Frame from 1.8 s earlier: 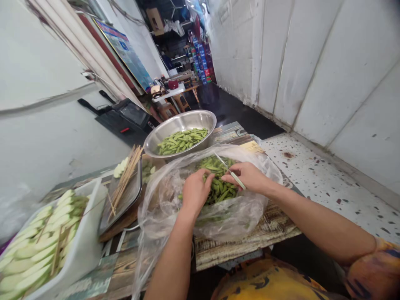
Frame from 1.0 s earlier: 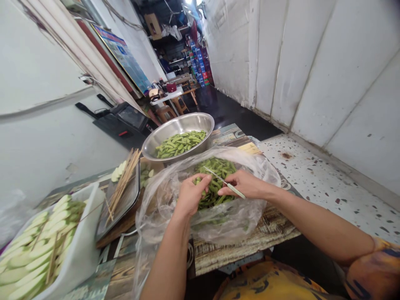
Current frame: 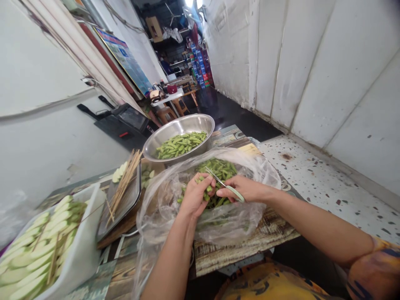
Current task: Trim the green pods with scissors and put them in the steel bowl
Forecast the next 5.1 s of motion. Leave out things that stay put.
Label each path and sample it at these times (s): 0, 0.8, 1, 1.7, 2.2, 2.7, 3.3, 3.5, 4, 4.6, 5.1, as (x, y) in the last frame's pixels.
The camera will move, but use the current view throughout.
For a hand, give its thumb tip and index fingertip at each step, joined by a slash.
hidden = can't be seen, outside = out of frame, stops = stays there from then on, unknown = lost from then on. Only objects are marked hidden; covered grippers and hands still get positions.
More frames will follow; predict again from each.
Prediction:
scissors with pale green handles: (226, 186) (225, 186) (225, 185) (235, 165) (226, 183) (225, 187) (226, 184) (227, 184) (225, 185) (228, 177) (225, 186)
handful of green pods: (206, 187) (207, 188) (196, 186) (197, 181) (197, 179) (200, 182) (202, 181) (200, 180) (203, 182) (205, 189) (197, 183)
left hand: (214, 176)/(209, 178) (219, 178)/(212, 179) (208, 173)/(201, 175) (210, 177)/(219, 178) (205, 177)/(206, 173) (213, 179)/(210, 177) (209, 174)/(203, 177) (204, 171)/(198, 176) (209, 173)/(203, 178) (211, 190)/(214, 186) (208, 176)/(210, 180)
right hand: (216, 195)/(229, 200) (215, 195)/(227, 201) (216, 195)/(230, 198) (224, 165)/(230, 175) (217, 191)/(227, 195) (217, 195)/(227, 190) (217, 194)/(233, 195) (216, 192)/(230, 198) (216, 192)/(230, 200) (217, 183)/(232, 191) (216, 197)/(224, 197)

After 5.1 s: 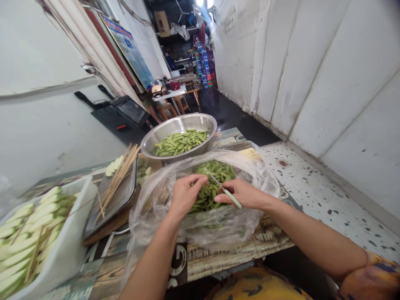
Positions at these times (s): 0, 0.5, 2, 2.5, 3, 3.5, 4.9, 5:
handful of green pods: (195, 184) (199, 184) (182, 179) (192, 181) (197, 185) (194, 186) (189, 182) (193, 182)
left hand: (206, 178)/(209, 182) (208, 179)/(208, 184) (192, 176)/(190, 178) (201, 177)/(201, 175) (211, 184)/(210, 185) (202, 175)/(201, 180) (201, 180)/(200, 178) (203, 180)/(201, 179)
right hand: (214, 200)/(221, 200) (215, 196)/(230, 201) (214, 187)/(219, 197) (215, 202)/(230, 207) (214, 203)/(228, 206) (214, 197)/(225, 203) (215, 199)/(224, 204) (214, 200)/(221, 203)

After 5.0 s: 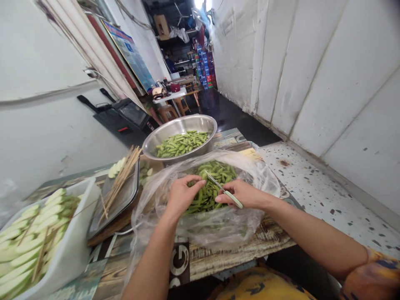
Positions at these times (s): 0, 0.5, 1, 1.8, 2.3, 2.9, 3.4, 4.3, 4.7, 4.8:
scissors with pale green handles: (224, 191) (224, 188) (224, 190) (225, 190) (225, 185) (228, 179) (224, 190) (221, 196) stops
handful of green pods: (194, 182) (199, 185) (199, 186) (188, 178) (198, 180) (194, 191) (195, 184) (203, 183) stops
left hand: (204, 180)/(202, 179) (208, 184)/(207, 182) (210, 185)/(209, 188) (195, 171)/(192, 178) (209, 176)/(204, 181) (207, 192)/(202, 195) (206, 183)/(203, 186) (207, 185)/(200, 187) (208, 186)/(203, 188) (208, 185)/(204, 188)
right hand: (215, 200)/(222, 203) (215, 199)/(225, 201) (215, 199)/(228, 202) (215, 196)/(226, 203) (215, 192)/(227, 202) (217, 184)/(224, 191) (215, 200)/(226, 204) (212, 206)/(225, 200) (213, 203)/(225, 199) (214, 202)/(226, 200)

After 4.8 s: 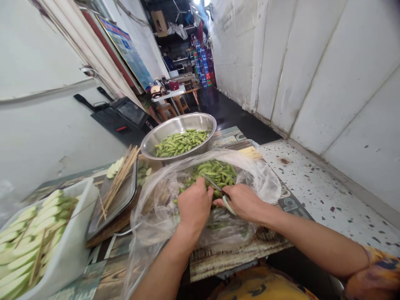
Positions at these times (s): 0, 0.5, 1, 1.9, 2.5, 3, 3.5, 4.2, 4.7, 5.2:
scissors with pale green handles: (221, 193) (223, 190) (224, 186) (233, 174) (230, 179) (227, 183) (227, 183) (226, 184) (225, 184) (231, 172)
handful of green pods: hidden hidden hidden hidden (205, 176) (204, 171) (204, 178) (198, 173) (206, 176) (201, 184)
left hand: (208, 185)/(203, 188) (203, 172)/(201, 175) (211, 175)/(209, 181) (180, 131)/(167, 118) (213, 178)/(212, 176) (206, 173)/(207, 166) (210, 176)/(210, 174) (205, 171)/(201, 174) (209, 174)/(202, 179) (200, 180)/(203, 180)
right hand: (214, 202)/(226, 200) (213, 194)/(219, 206) (214, 187)/(214, 202) (223, 171)/(221, 183) (220, 181)/(221, 191) (218, 180)/(218, 197) (214, 188)/(225, 196) (214, 189)/(225, 197) (215, 189)/(222, 198) (221, 175)/(224, 183)

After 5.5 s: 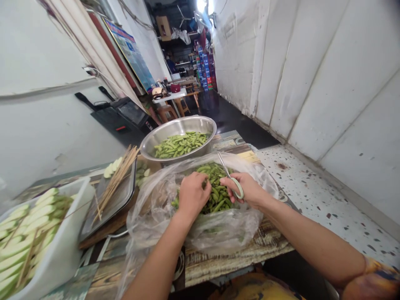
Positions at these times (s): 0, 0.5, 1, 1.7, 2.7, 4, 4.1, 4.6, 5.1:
scissors with pale green handles: (230, 177) (226, 187) (224, 190) (225, 187) (228, 180) (223, 192) (223, 192) (225, 186) (224, 191)
handful of green pods: (205, 182) (195, 180) (201, 184) (200, 185) (192, 183) (195, 181) (197, 182) stops
left hand: (207, 182)/(209, 180) (205, 177)/(204, 180) (209, 179)/(210, 184) (208, 180)/(205, 179) (196, 176)/(196, 175) (207, 177)/(205, 178) (209, 178)/(207, 180) (209, 179)/(207, 179) (205, 176)/(202, 177)
right hand: (219, 179)/(226, 189) (214, 195)/(228, 201) (214, 198)/(225, 204) (214, 195)/(226, 202) (217, 184)/(226, 193) (213, 200)/(224, 206) (214, 199)/(224, 206) (215, 192)/(227, 199) (213, 195)/(225, 206)

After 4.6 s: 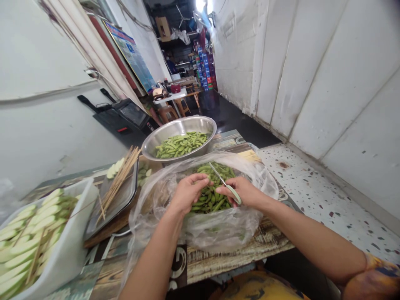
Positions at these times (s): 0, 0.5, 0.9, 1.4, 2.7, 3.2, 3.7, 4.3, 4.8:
scissors with pale green handles: (226, 185) (224, 190) (224, 188) (228, 179) (224, 188) (224, 188) (225, 188) (230, 176) (224, 191)
handful of green pods: (198, 182) (200, 183) (206, 184) (195, 186) (200, 183) (201, 182) (205, 184) (203, 192) (200, 183)
left hand: (210, 179)/(208, 178) (206, 175)/(203, 177) (212, 179)/(207, 183) (201, 174)/(202, 182) (211, 181)/(211, 181) (206, 175)/(203, 178) (209, 178)/(206, 178) (211, 191)/(209, 194) (209, 180)/(209, 183)
right hand: (215, 191)/(228, 198) (214, 194)/(226, 205) (213, 196)/(227, 205) (217, 182)/(223, 192) (214, 195)/(230, 203) (214, 193)/(226, 204) (215, 192)/(227, 203) (218, 179)/(225, 188) (214, 199)/(228, 206)

